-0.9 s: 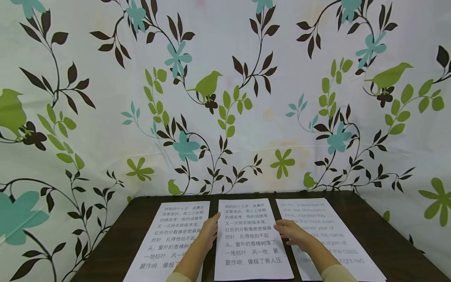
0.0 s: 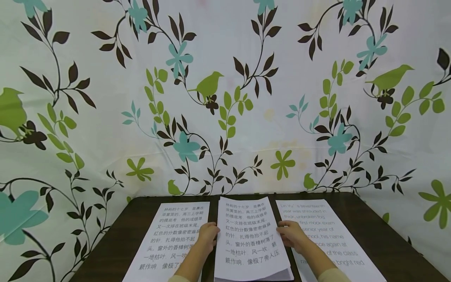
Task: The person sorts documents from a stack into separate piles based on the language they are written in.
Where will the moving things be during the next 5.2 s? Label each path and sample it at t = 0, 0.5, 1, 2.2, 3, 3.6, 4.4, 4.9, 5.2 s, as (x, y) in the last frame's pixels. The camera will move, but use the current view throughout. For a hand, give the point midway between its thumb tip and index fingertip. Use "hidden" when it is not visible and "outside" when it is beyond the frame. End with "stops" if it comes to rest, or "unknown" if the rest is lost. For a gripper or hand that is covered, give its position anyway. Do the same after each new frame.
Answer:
white sheet with Chinese text: (248, 234) (248, 237) (248, 234) (228, 221) (204, 214) (187, 214) (170, 221) (171, 228) (173, 231)
left hand: (215, 230) (217, 236) (215, 236) (193, 222) (169, 215) (151, 214) (132, 222) unknown
right hand: (279, 231) (277, 239) (277, 237) (257, 222) (233, 214) (216, 218) (200, 228) (197, 237) (196, 243)

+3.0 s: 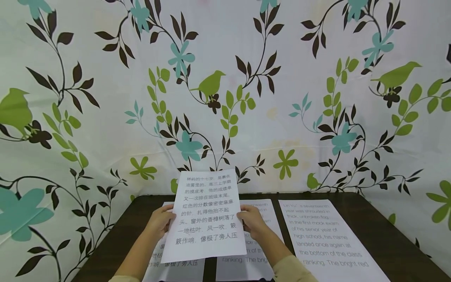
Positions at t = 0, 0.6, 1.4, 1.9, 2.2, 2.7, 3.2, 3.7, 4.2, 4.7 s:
white sheet with Chinese text: (206, 213) (189, 213) (172, 220) (173, 227) (175, 230) (178, 235) stops
left hand: (171, 213) (154, 213) (135, 220) unknown
right hand: (234, 214) (218, 217) (201, 227) (198, 235) (198, 241) (198, 248) (198, 250) (198, 251) (199, 247) (208, 238)

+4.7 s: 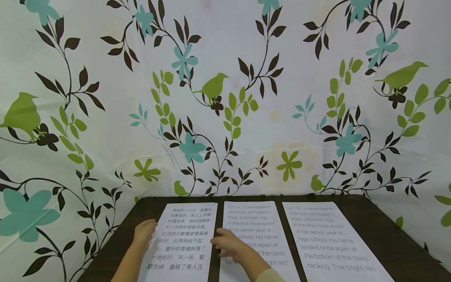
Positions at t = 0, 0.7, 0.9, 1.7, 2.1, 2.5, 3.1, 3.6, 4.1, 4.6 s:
left hand: (149, 225) (189, 211) (199, 211) (217, 224) (220, 229) (222, 229) (223, 226) (226, 237) (226, 242) (227, 238)
right hand: (211, 240) (244, 219) (253, 216) (280, 224) (283, 232) (282, 232) (282, 228) (282, 238) (283, 243) (286, 239)

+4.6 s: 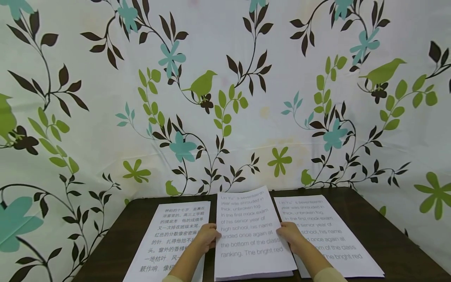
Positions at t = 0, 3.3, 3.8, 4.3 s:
white sheet with English text: (250, 230) (337, 231) (334, 235) (333, 237)
left hand: (220, 236) (302, 236) (302, 243) (297, 245)

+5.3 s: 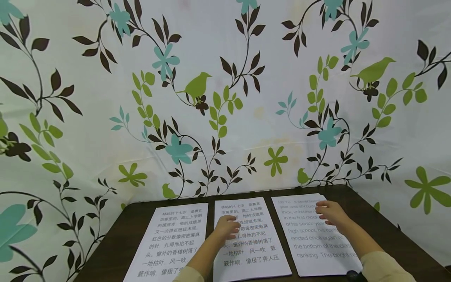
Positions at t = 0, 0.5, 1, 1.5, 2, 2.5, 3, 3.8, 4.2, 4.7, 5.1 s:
white sheet with Chinese text: (247, 235) (247, 235) (247, 235) (247, 235) (246, 234) (246, 234) (246, 235) (241, 226) (230, 220) (212, 216) (197, 213)
left hand: (236, 226) (215, 226) (210, 230) (211, 232) (214, 231) (211, 231) (214, 240) (207, 235) (196, 229) (177, 224) (160, 223)
right hand: (317, 209) (288, 213) (276, 224) (275, 229) (272, 228) (276, 225) (275, 237) (271, 231) (261, 224) (242, 219) (226, 216)

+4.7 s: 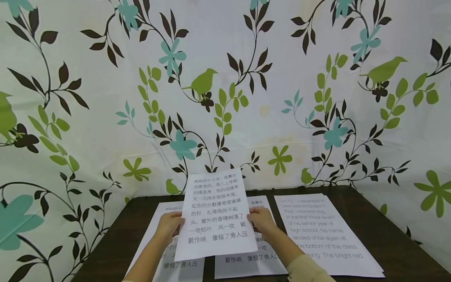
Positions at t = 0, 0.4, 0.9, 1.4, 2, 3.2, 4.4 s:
white sheet with Chinese text: (215, 213) (201, 210) (185, 212) (175, 221) (172, 231) (175, 239) (175, 239)
left hand: (180, 220) (164, 218) (149, 219) (139, 229) (135, 237) (135, 235) (173, 216)
right hand: (245, 217) (230, 213) (215, 216) (205, 226) (198, 241) (212, 246) (253, 225)

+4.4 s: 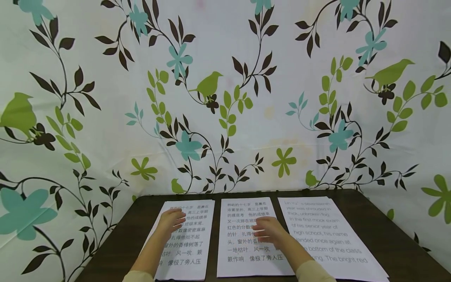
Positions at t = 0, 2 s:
left hand: (178, 214) (222, 222)
right hand: (255, 225) (281, 224)

